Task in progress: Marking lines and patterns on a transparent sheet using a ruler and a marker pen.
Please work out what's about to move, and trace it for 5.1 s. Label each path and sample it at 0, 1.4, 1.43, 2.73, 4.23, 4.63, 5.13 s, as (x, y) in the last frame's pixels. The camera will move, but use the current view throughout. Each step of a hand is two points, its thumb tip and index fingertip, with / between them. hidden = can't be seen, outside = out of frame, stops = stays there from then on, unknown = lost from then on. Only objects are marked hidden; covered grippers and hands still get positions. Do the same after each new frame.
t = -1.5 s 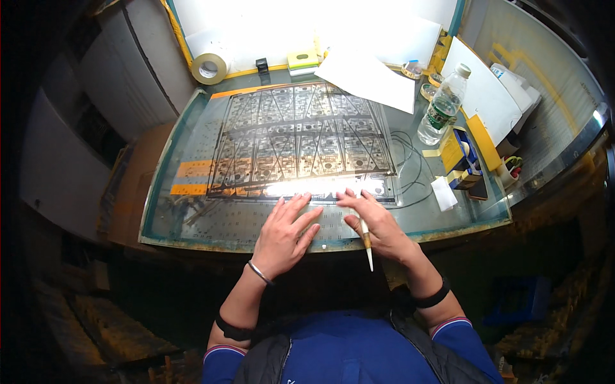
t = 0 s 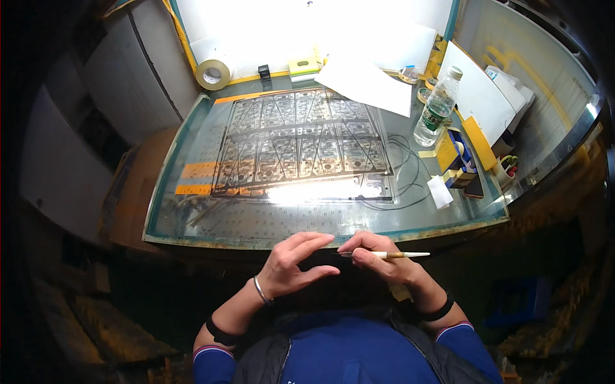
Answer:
white pen-shaped craft knife with brown band: (384, 254) (394, 220) (392, 219) (402, 210) (407, 213) stops
left hand: (333, 269)/(330, 239) (321, 303)/(312, 295) (321, 307)/(310, 299) unknown
right hand: (354, 255)/(341, 251) (368, 201)/(358, 195) (369, 198)/(359, 191) (380, 192)/(373, 204) (385, 194)/(379, 202) stops

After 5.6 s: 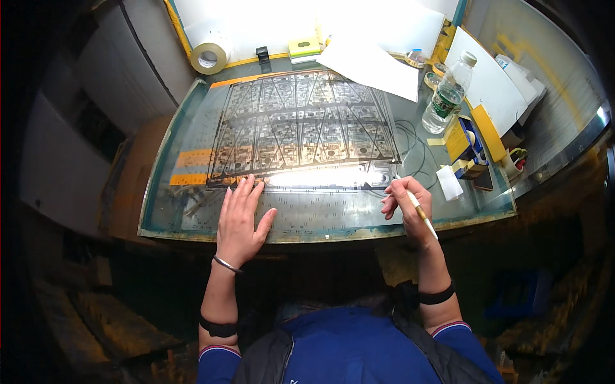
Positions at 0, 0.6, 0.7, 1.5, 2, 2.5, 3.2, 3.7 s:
white pen-shaped craft knife with brown band: (415, 203) (376, 252) (387, 258) (406, 210) (405, 213) (406, 213) (404, 215) (400, 216)
transparent film sheet with small black marks: (294, 176) (294, 176) (294, 176) (290, 193) (286, 188) (271, 142) (274, 120) (276, 115)
left hand: (272, 211)/(259, 182) (272, 215)/(261, 184) (273, 216)/(261, 186) (250, 286)/(256, 280) (200, 231)/(204, 220) (176, 218)/(176, 200) (182, 216)/(180, 198) (185, 216)/(184, 198)
right hand: (394, 182)/(388, 190) (346, 250)/(345, 245) (355, 269)/(351, 272) (378, 193)/(376, 196) (376, 197)/(376, 198) stops

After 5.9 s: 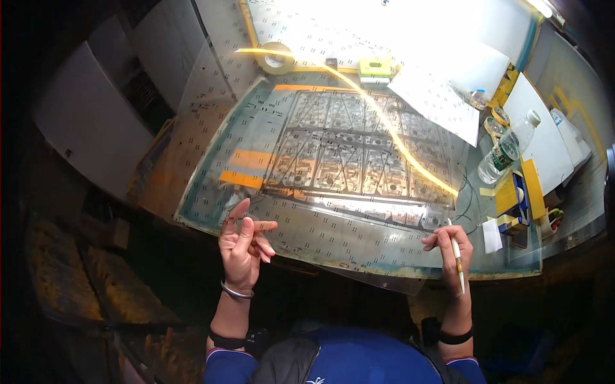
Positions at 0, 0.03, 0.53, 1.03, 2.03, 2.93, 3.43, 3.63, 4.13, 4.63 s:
white pen-shaped craft knife with brown band: (456, 253) (456, 254) (466, 253) (456, 255) (458, 257) (463, 248) (462, 256) (462, 256) (440, 262) (449, 256)
transparent film sheet with small black marks: (322, 163) (322, 163) (337, 162) (350, 180) (345, 202) (339, 172) (337, 175) (338, 178) (350, 191) (346, 199)
left hand: (242, 219)/(247, 198) (243, 218)/(248, 198) (248, 217)/(254, 200) (248, 215)/(254, 201) (306, 245)/(315, 238) (242, 225)/(247, 209) (239, 220)/(245, 207) (239, 221)/(245, 207) (236, 203)/(222, 181) (371, 273)/(384, 252)
right hand: (441, 232)/(436, 234) (441, 231)/(436, 233) (452, 229)/(450, 226) (434, 235)/(437, 231) (435, 235)/(438, 237) (449, 225)/(450, 221) (445, 231)/(447, 228) (445, 232)/(446, 228) (418, 243)/(423, 240) (445, 242)/(428, 228)

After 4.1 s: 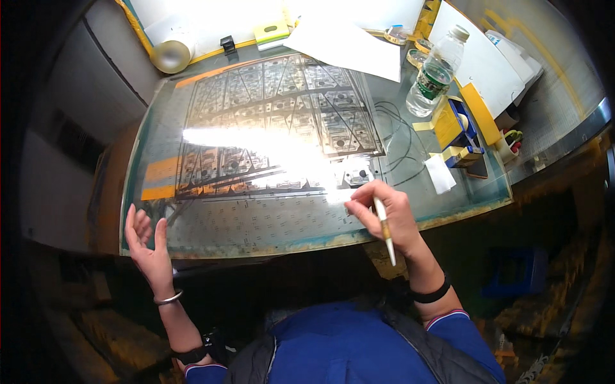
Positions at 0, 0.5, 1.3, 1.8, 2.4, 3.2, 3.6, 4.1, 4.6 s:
white pen-shaped craft knife with brown band: (382, 218) (386, 212) (369, 217) (372, 217) (371, 218) stops
left hand: (157, 220)/(138, 204) (307, 250)/(312, 225) (294, 228)/(294, 221) stops
right hand: (350, 204)/(355, 199) (374, 198)/(355, 185) (333, 222)/(333, 217) (336, 222)/(335, 219) (336, 223)/(335, 220) (333, 224)/(333, 221) (333, 227)/(333, 223) stops

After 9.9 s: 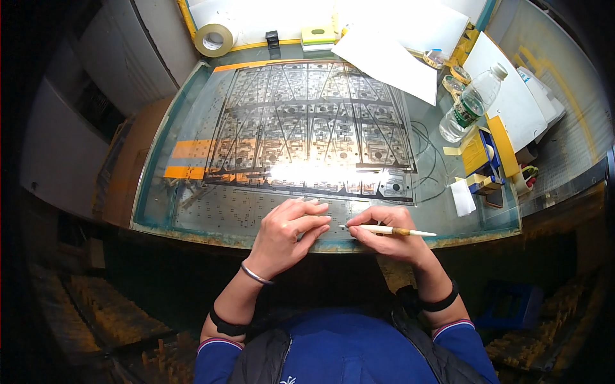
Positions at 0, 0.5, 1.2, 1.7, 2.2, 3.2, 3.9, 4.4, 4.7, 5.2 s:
white pen-shaped craft knife with brown band: (387, 230) (389, 230) (390, 228) (390, 226) (394, 228) (396, 226) (397, 224) (396, 226) (393, 229) (388, 213)

